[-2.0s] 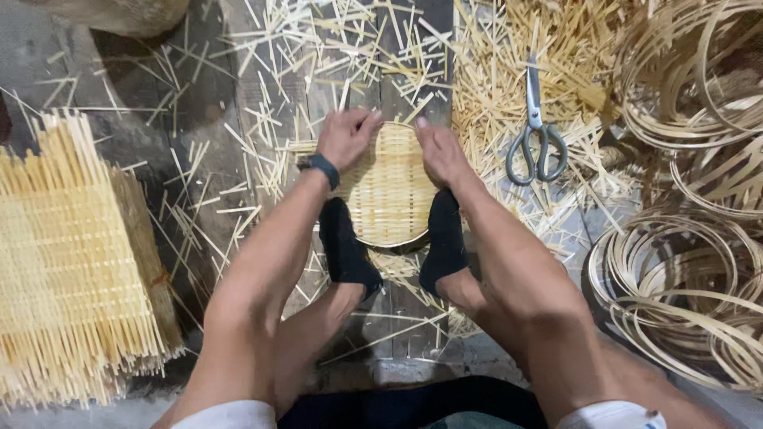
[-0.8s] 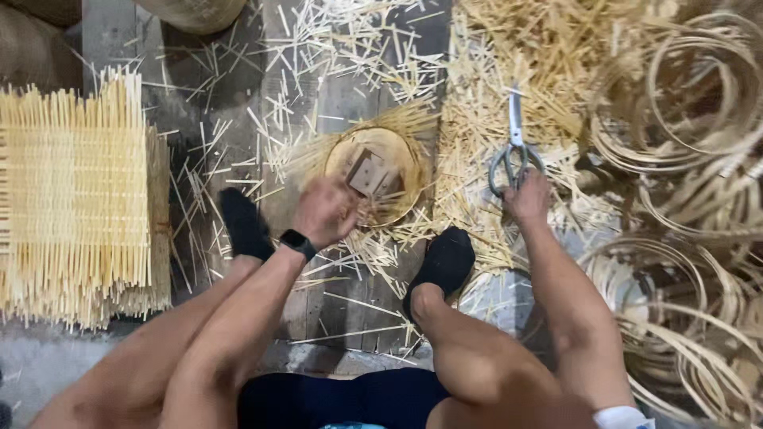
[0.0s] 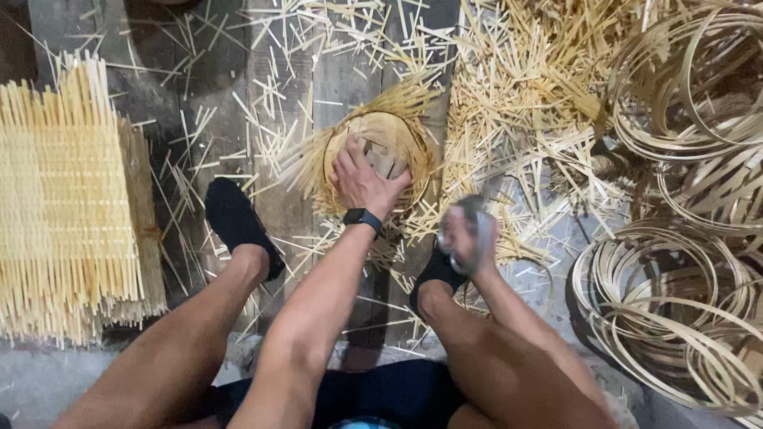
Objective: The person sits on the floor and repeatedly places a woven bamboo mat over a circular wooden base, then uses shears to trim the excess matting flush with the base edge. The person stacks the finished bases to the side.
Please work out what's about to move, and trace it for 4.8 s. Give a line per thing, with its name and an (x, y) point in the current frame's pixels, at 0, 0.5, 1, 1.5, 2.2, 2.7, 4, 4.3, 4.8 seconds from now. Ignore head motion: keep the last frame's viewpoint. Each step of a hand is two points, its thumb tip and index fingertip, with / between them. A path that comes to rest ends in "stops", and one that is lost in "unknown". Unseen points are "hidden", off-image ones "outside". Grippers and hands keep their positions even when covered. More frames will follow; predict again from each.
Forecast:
metal shears: (473, 217) (506, 218) (481, 207) (479, 173) (470, 163) (451, 154) (448, 152) (451, 151) (454, 155)
round wooden base with handle: (378, 157) (369, 156) (371, 154) (383, 158) (390, 164) (394, 175) (391, 190) (383, 183) (385, 180)
round woven bamboo tray with rim: (378, 155) (369, 154) (371, 152) (383, 155) (390, 162) (394, 173) (388, 187) (382, 181) (384, 178)
left hand: (407, 174)/(349, 135) (407, 156)/(330, 153) (409, 158)/(338, 151) (416, 172)/(352, 145) (414, 195)/(376, 134) (396, 215)/(399, 144) (387, 215)/(402, 158) (414, 204)/(392, 155) (399, 216)/(402, 167)
right hand: (452, 206)/(444, 221) (478, 219)/(471, 228) (468, 214)/(488, 208) (472, 190)/(491, 191) (470, 179)/(495, 168) (473, 170)/(500, 156) (476, 163)/(487, 159) (471, 169)/(486, 148) (475, 174)/(487, 151)

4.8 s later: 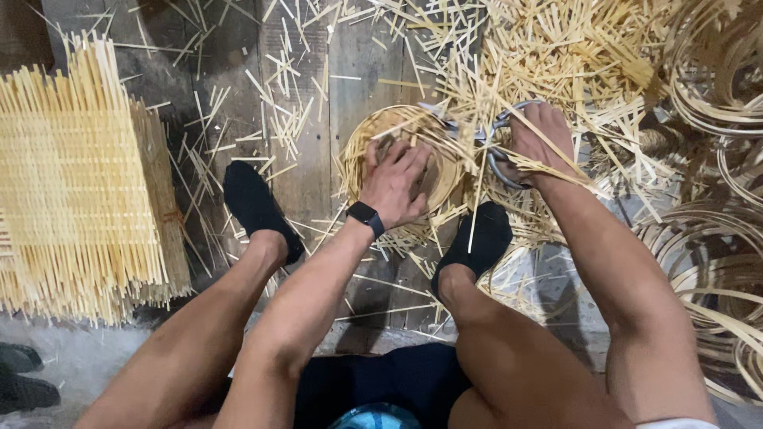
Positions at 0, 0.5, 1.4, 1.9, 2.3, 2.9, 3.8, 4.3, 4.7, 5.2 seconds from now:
metal shears: (482, 132) (480, 131) (475, 127) (462, 131) (575, 76) (549, 102) stops
round wooden base with handle: (407, 161) (396, 169) (396, 166) (396, 172) (395, 176) (428, 178) (430, 175) (416, 150) (432, 150) (444, 133)
round woven bamboo tray with rim: (405, 160) (396, 166) (397, 165) (397, 171) (396, 176) (427, 174) (429, 174) (416, 149) (416, 131) (430, 117)
left hand: (421, 199)/(425, 147) (427, 193)/(372, 145) (404, 209)/(389, 133) (389, 207)/(419, 148) (403, 193)/(404, 134) (422, 128)/(419, 121) (380, 155)/(375, 156) (383, 181)/(382, 179) (387, 174)/(372, 127) (392, 136)/(395, 113)
right hand: (505, 153)/(519, 127) (508, 151)/(517, 124) (486, 143)/(501, 131) (492, 135)/(502, 120) (541, 85)/(541, 92) (470, 156)/(476, 157) (485, 177)/(476, 182) (456, 178)/(451, 187) (426, 201)/(483, 115) (425, 160)/(476, 123)

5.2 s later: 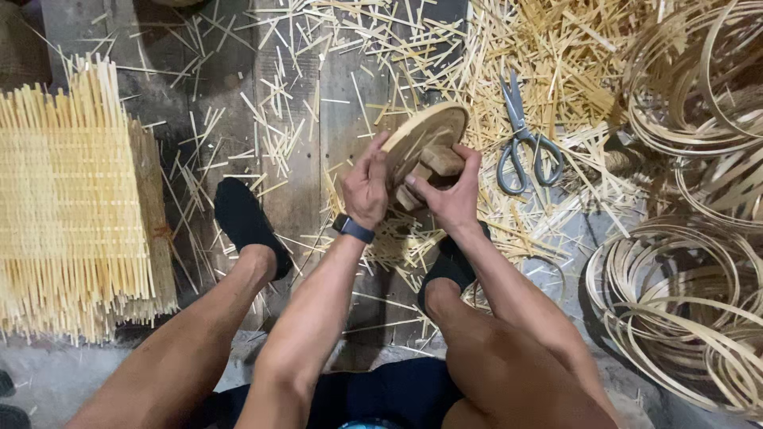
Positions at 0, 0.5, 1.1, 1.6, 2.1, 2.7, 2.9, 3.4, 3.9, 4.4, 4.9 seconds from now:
round wooden base with handle: (427, 153) (429, 159) (505, 175) (500, 180) (501, 185) (426, 164) (385, 157) (374, 160) (374, 160) (374, 160) hidden
round woven bamboo tray with rim: (415, 138) (399, 136) (357, 152) outside outside outside hidden hidden hidden hidden hidden
woven bamboo mat: (67, 197) (67, 197) (67, 197) (67, 197) (67, 197) (67, 197) (67, 197) (55, 184) outside (308, 145) (395, 162)
left hand: (379, 155)/(382, 135) (360, 123)/(361, 121) (419, 165)/(393, 132) (227, 59)/(257, 27) outside (289, 60)/(253, 19) (343, 133)/(349, 121) (125, 175)/(116, 174) outside (285, 238)/(304, 224) (370, 204)/(362, 192)
right hand: (410, 178)/(457, 144) (437, 179)/(468, 151) (530, 196)/(520, 172) (524, 198)/(525, 182) (526, 202)/(533, 176) (473, 182)/(459, 151) (451, 159)/(447, 147) (458, 174)/(443, 173) (471, 177)/(460, 174) (508, 170)/(469, 172) (459, 176)/(459, 165)

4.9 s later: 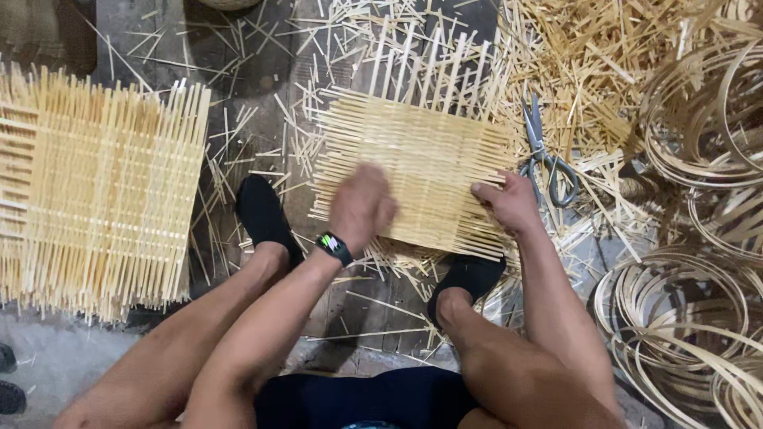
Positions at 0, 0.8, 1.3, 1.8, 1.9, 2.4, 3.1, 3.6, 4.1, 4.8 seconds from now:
woven bamboo mat: (415, 169) (412, 165) (422, 161) (420, 162) (430, 179) stops
bamboo hoop: hidden hidden hidden outside outside (460, 204) (434, 224) (428, 181) (428, 179) (433, 172)
left hand: (387, 208)/(380, 197) (391, 208)/(415, 184) (395, 218)/(420, 179) (394, 210)/(421, 169) (418, 174)/(430, 135) (393, 118)/(402, 151) (392, 144)/(376, 171) (345, 127)/(348, 155) (367, 171)/(363, 156) (378, 168)/(371, 160)
right hand: (474, 187)/(474, 177) (474, 178)/(475, 171) (478, 174)/(483, 169) (740, 127)/(736, 126) (742, 128)/(728, 134) (595, 187)/(579, 161) (503, 174)/(531, 210) (540, 153)/(527, 201) (484, 181)/(489, 173) (492, 179)/(500, 174)

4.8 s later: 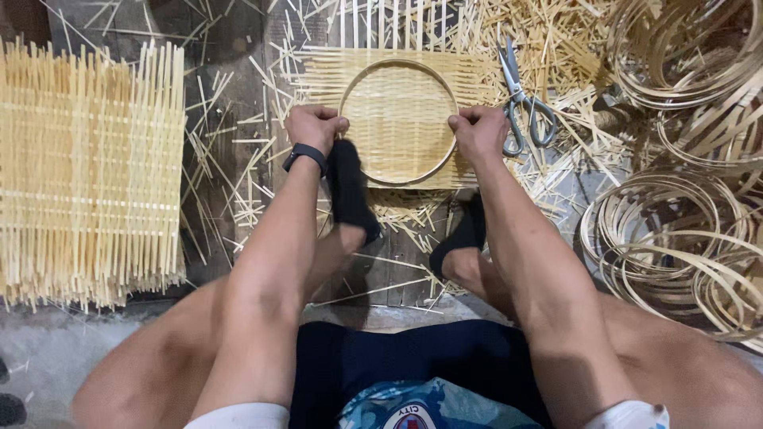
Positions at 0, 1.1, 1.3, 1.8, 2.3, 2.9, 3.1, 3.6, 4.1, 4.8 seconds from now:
metal shears: (519, 97) (519, 97) (519, 97) (519, 97) (519, 97) (501, 103) (497, 112) (527, 117) (461, 144) (451, 121)
round wooden base with handle: hidden hidden hidden hidden hidden (386, 114) (385, 114) (387, 115) (391, 124) (395, 128)
woven bamboo mat: (397, 117) (405, 87) (393, 95) (394, 99) (408, 113) (393, 106) (394, 105) (392, 100) (393, 110) (399, 116)
bamboo hoop: (397, 123) (405, 108) (396, 110) (395, 116) (406, 127) (386, 115) (385, 116) (387, 116) (391, 125) (395, 128)
left hand: (342, 125)/(334, 118) (392, 52)/(392, 50) (390, 60)/(389, 58) (389, 65)/(384, 79) (399, 67)/(385, 62) (366, 171)/(382, 162) (376, 122)/(338, 96) (402, 155)/(398, 84) (405, 143)/(372, 88) (422, 137)/(395, 98)
right hand: (454, 122)/(461, 117) (376, 169)/(376, 118) (395, 96)/(394, 84) (404, 48)/(406, 45) (442, 69)/(432, 88) (502, 151)/(518, 140) (494, 152)/(512, 132) (507, 131)/(507, 143) (450, 146)/(452, 161) (463, 136)/(485, 122)

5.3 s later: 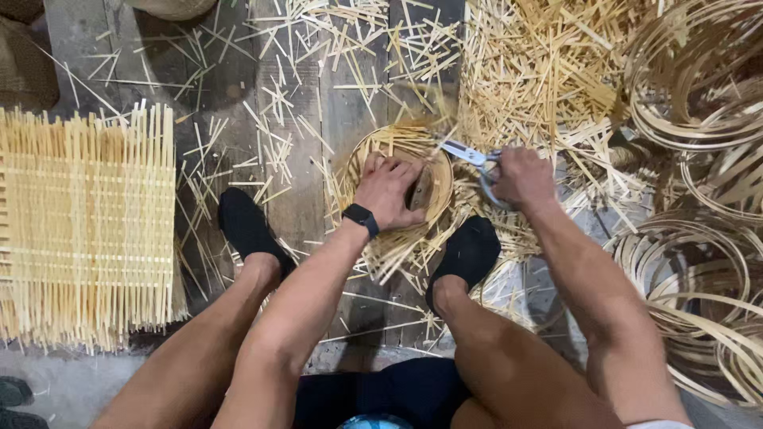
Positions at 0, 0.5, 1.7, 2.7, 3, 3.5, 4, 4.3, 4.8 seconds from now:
metal shears: (478, 158) (471, 161) (501, 162) (478, 178) (470, 166) (476, 162) (467, 167) (464, 164) (465, 160)
round wooden base with handle: (403, 185) (396, 187) (391, 187) (404, 190) (406, 191) (393, 185) (394, 188) (392, 190) (385, 188)
bamboo hoop: (402, 184) (396, 185) (389, 187) (402, 189) (405, 190) (393, 185) (394, 188) (392, 190) (385, 188)
left hand: (422, 216)/(420, 160) (419, 213)/(384, 156) (422, 218)/(390, 168) (431, 214)/(409, 165) (424, 221)/(419, 170) (412, 214)/(400, 159) (424, 198)/(396, 162) (423, 210)/(403, 169) (416, 208)/(370, 160)
right hand: (481, 175)/(502, 164) (483, 174)/(500, 158) (480, 182)/(486, 191) (489, 190)/(503, 183) (484, 186)/(510, 171) (481, 179)/(501, 168) (482, 188)/(496, 163) (477, 180)/(496, 175) (473, 177)/(493, 161)

